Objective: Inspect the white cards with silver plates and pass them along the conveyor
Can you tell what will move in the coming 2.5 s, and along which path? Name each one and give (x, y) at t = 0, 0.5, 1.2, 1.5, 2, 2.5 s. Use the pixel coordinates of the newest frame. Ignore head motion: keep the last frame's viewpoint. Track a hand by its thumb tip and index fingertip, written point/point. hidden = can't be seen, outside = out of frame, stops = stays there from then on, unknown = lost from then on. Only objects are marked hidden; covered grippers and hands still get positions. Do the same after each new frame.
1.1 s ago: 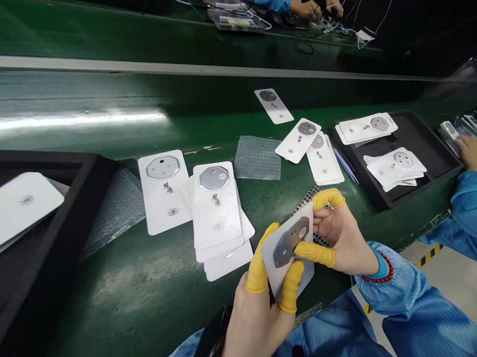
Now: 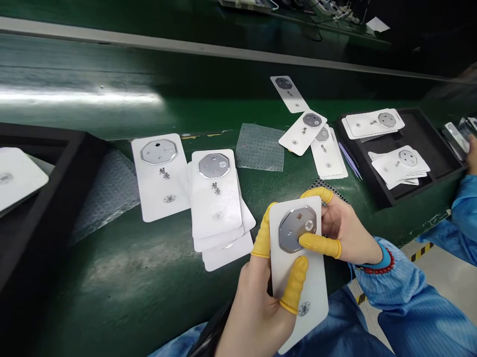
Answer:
white card with silver plate: (300, 273) (282, 269) (301, 274) (301, 274) (301, 274) (283, 258)
clear sheet of black dot stickers: (323, 190) (323, 190) (307, 215) (299, 222) (304, 224) (316, 215)
left hand: (301, 262)/(277, 208) (286, 237)/(272, 215) (289, 228)/(291, 232) (308, 237)/(300, 241) (294, 232)/(290, 238) (291, 232)/(278, 209)
right hand: (300, 247)/(302, 208) (318, 235)/(303, 204) (337, 241)/(318, 233) (313, 238)/(304, 233) (311, 244)/(292, 237) (330, 215)/(319, 216)

